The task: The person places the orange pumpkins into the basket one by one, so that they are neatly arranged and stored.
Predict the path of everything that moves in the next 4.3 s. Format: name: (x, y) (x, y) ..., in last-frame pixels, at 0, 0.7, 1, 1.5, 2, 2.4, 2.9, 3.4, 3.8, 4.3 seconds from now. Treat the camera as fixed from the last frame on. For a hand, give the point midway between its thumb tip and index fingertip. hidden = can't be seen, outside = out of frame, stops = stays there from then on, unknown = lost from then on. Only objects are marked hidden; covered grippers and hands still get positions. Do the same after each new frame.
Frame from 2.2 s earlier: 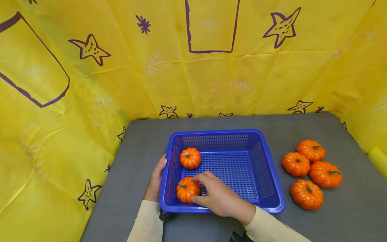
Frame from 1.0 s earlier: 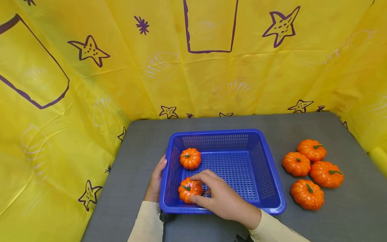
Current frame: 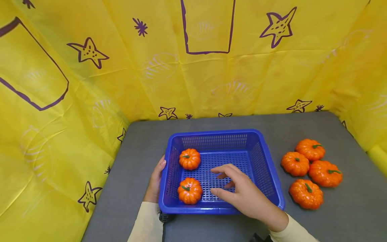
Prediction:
right hand: (208, 183) (231, 173) (240, 170) (254, 166) (265, 164) (271, 166) (284, 166) (301, 167) (306, 173) (308, 181)

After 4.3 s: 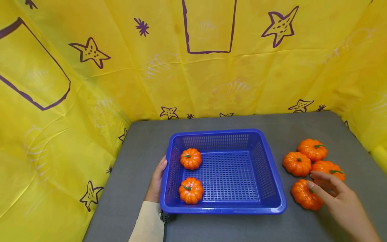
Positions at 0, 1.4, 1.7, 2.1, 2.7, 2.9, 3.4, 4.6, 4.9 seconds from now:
small orange pumpkin: (307, 195) (304, 196) (304, 196) (304, 192) (302, 185) (300, 182) (294, 177) (289, 167) (283, 166)
right hand: (310, 181) (306, 185) (306, 185) (307, 183) (307, 179) (305, 177) (297, 171) (291, 162) (285, 160)

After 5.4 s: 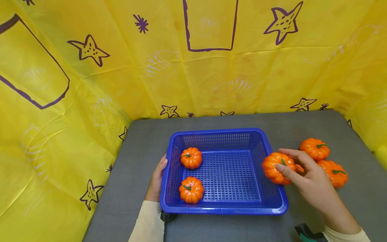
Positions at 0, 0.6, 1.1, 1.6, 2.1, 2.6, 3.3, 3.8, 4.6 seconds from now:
small orange pumpkin: (279, 168) (271, 167) (267, 163) (258, 156) (247, 152) (234, 148) (222, 142) (215, 137) (214, 143)
right hand: (279, 159) (270, 159) (265, 155) (255, 148) (243, 143) (230, 140) (217, 134) (210, 129) (209, 136)

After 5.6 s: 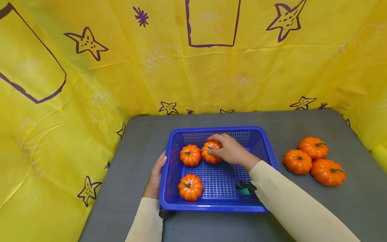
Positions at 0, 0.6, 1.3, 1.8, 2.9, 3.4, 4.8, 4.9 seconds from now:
right hand: (206, 147) (207, 151) (207, 149) (206, 147) (209, 136) (212, 132) (225, 123) (227, 123)

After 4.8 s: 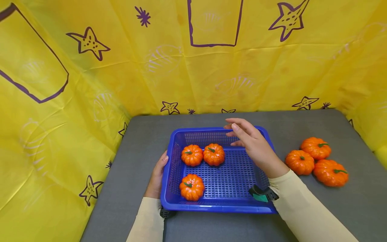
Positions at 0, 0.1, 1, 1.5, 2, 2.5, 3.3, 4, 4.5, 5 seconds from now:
right hand: (227, 123) (229, 123) (241, 127) (250, 128) (257, 128) (267, 130) (288, 134) (304, 139) (321, 140) (340, 141)

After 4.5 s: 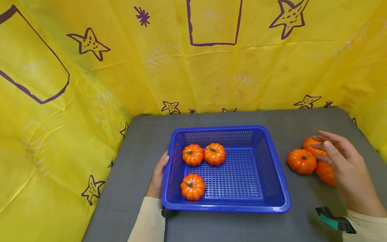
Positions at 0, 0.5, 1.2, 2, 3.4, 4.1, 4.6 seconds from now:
small orange pumpkin: (328, 173) (328, 173) (328, 173) (328, 173) (339, 172) (344, 170) (346, 168)
right hand: (322, 139) (343, 140) (355, 146) (338, 157) (336, 163) (341, 161) (345, 160)

